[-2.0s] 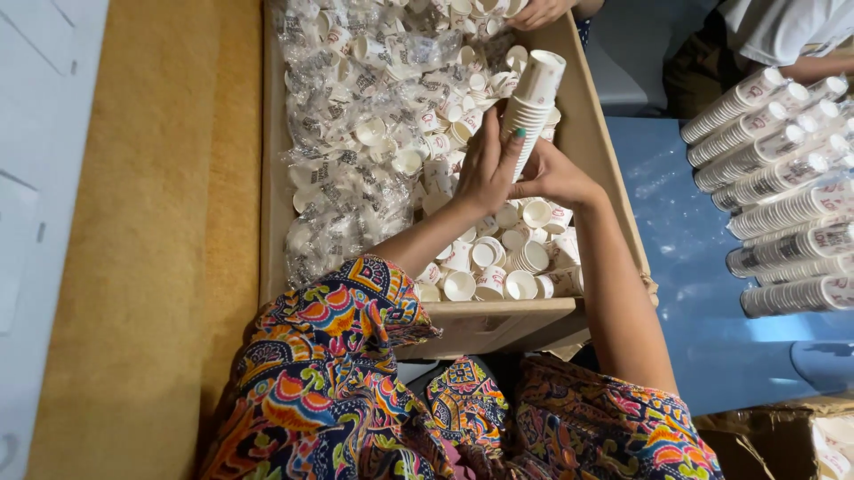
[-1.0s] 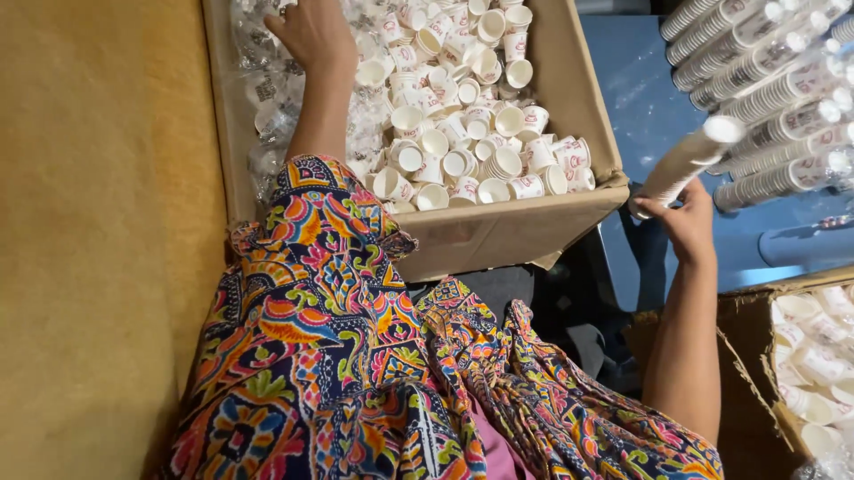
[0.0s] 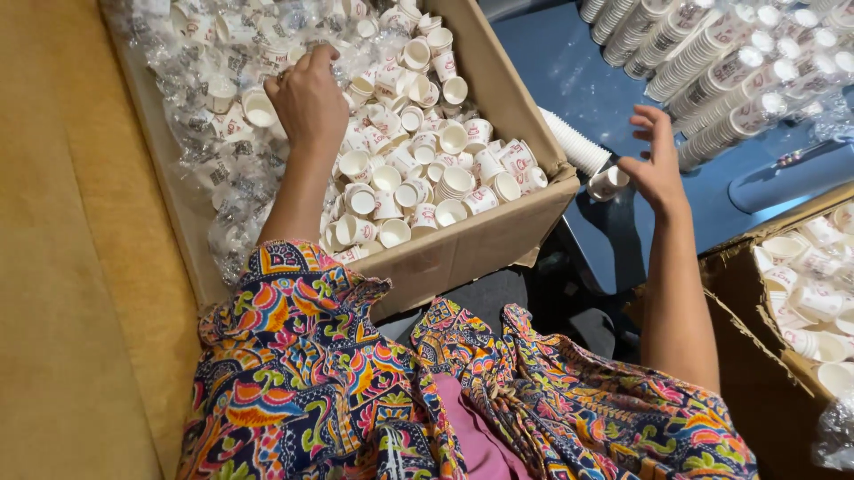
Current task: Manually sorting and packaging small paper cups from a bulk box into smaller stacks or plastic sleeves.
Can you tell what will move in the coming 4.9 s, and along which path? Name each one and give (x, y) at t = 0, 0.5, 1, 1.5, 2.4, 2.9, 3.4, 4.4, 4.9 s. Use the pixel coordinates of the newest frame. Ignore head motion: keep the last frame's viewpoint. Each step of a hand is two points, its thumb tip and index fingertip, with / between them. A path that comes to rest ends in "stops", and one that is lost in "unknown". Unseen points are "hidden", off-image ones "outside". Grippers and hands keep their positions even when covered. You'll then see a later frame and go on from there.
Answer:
tall stack of white paper cups: (574, 143) (552, 140) (544, 122) (572, 103) (644, 161) (609, 158) (602, 158) stops
clear plastic sleeve: (358, 56) (387, 62) (395, 66) (425, 77) (433, 84) (549, 92) (642, 69) (628, 102) (622, 113)
left hand: (322, 79)/(331, 56) (343, 81)/(353, 61) (351, 83)/(363, 65) (384, 97)/(388, 76) (393, 106)/(397, 87) (504, 120)/(512, 100) (607, 114)/(612, 100) (584, 132)/(608, 154) (603, 175)/(630, 189)
right hand: (617, 161)/(638, 105) (579, 180)/(532, 108) (553, 164)/(527, 117) (561, 152)/(570, 87) (597, 180)/(667, 165) (572, 183)/(626, 158) (645, 182)/(659, 170) (661, 169)/(673, 161) (667, 174)/(680, 156)

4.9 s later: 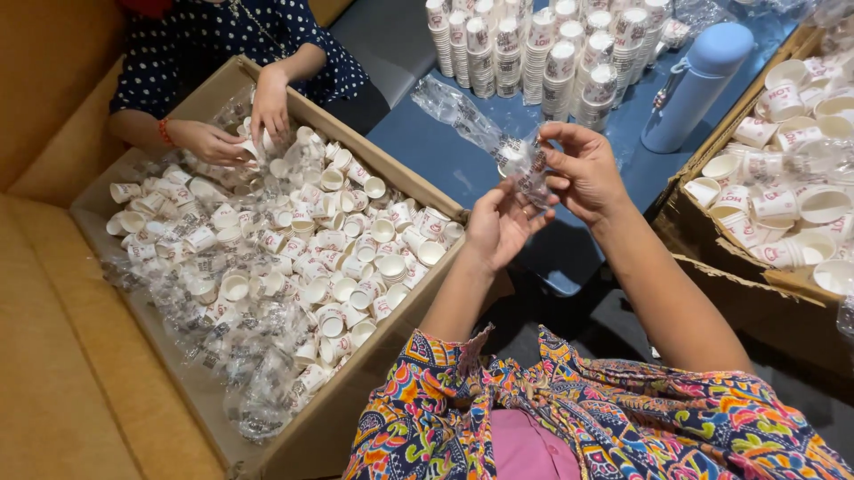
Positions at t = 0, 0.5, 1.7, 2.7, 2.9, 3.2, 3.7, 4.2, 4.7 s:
tall stack of white paper cups: (515, 163) (515, 163) (536, 180) (577, 257) (566, 249) (566, 240) (566, 254) (552, 213) (564, 125)
clear plastic sleeve: (483, 133) (536, 131) (539, 166) (574, 246) (564, 237) (565, 232) (566, 250) (551, 213) (564, 125)
left hand: (510, 180)/(538, 176) (500, 174)/(507, 162) (516, 211)/(519, 191) (541, 195)/(540, 177) (533, 194)/(531, 182) (551, 194)/(549, 182) (547, 193)/(548, 190) (502, 183)/(521, 185) (441, 210)/(449, 201)
right hand: (547, 154)/(547, 134) (544, 160)/(542, 144) (557, 195)/(552, 179) (564, 188)/(558, 186) (569, 172)/(564, 167) (597, 159)/(616, 147) (569, 163)/(551, 176) (529, 213)/(535, 185) (544, 165)/(572, 150)

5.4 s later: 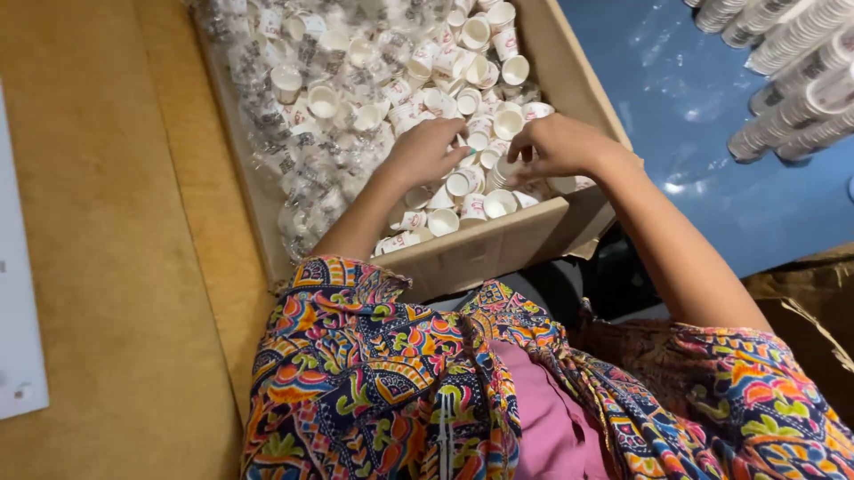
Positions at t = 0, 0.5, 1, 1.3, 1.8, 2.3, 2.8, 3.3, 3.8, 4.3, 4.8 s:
short stack of white paper cups: hidden hidden (467, 77) (426, 52) (429, 56) (450, 71) (452, 71) (473, 93) (463, 82) (444, 72) (461, 94)
white paper cup with red print: hidden hidden hidden hidden (487, 90) (480, 60) hidden hidden hidden hidden hidden
white paper cup with red print: hidden hidden hidden hidden hidden hidden hidden hidden hidden (540, 115) (493, 84)
left hand: (465, 152)/(460, 139) (430, 87)/(429, 71) (442, 87)/(441, 82) (417, 66)/(410, 67) (416, 66)/(412, 67) (440, 77)/(444, 81) (444, 75)/(444, 81) (459, 93)/(459, 94) (458, 88)/(456, 89) (437, 79)/(434, 77) (451, 93)/(451, 91)
right hand: (517, 171)/(519, 154) (475, 102)/(483, 91) (481, 55)/(483, 55) (448, 146)/(446, 112) (488, 75)/(492, 55) (487, 50)/(501, 36) (504, 80)/(504, 67) (496, 91)/(510, 89) (488, 85)/(482, 80) (533, 136)/(532, 107) (488, 112)/(480, 72)

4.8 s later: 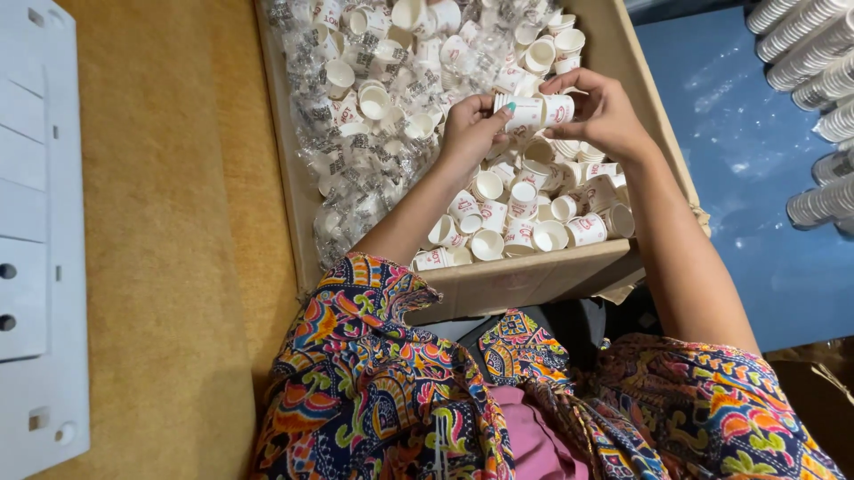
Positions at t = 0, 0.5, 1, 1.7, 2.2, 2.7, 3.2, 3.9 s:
short stack of white paper cups: (519, 112) (531, 107) (511, 104) (514, 116) (513, 89) (504, 78) (522, 105) (512, 114)
left hand: (509, 110)/(508, 107) (528, 123)/(507, 119) (507, 114)/(498, 93) (523, 124)/(508, 105) (519, 91)/(514, 89) (508, 72)/(506, 76) (527, 102)/(520, 102) (531, 98)/(518, 115)
right hand: (546, 136)/(547, 95) (555, 109)/(549, 92) (554, 163)/(565, 143) (538, 134)/(537, 76) (547, 88)/(576, 22) (493, 175)/(492, 156) (544, 91)/(552, 89) (526, 93)/(508, 61)

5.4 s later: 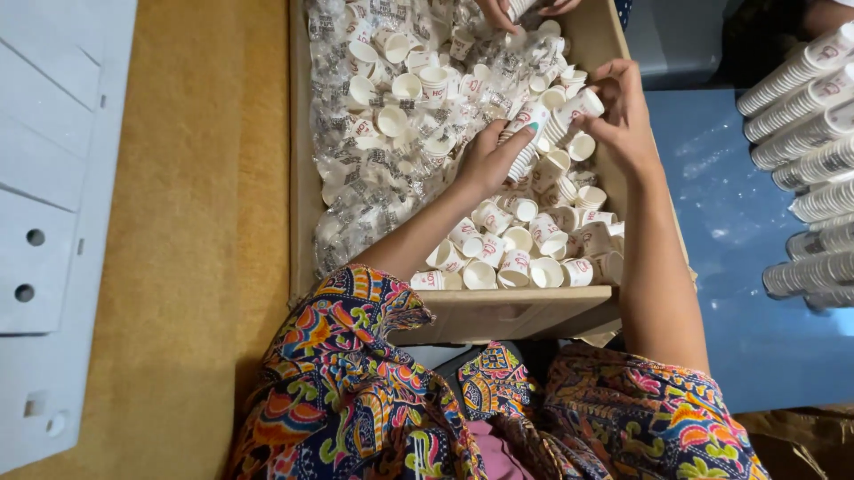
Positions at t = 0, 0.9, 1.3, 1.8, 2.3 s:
white paper cup with red print: (579, 109) (545, 116) hidden hidden hidden
left hand: (530, 130)/(524, 134) (535, 128)/(523, 125) (530, 136)/(523, 152) (529, 135)/(511, 135) (528, 127)/(521, 140)
right hand: (584, 124)/(596, 79) (557, 120)/(554, 108) (524, 164)/(533, 152) (564, 111)/(565, 110) (554, 171)/(546, 155)

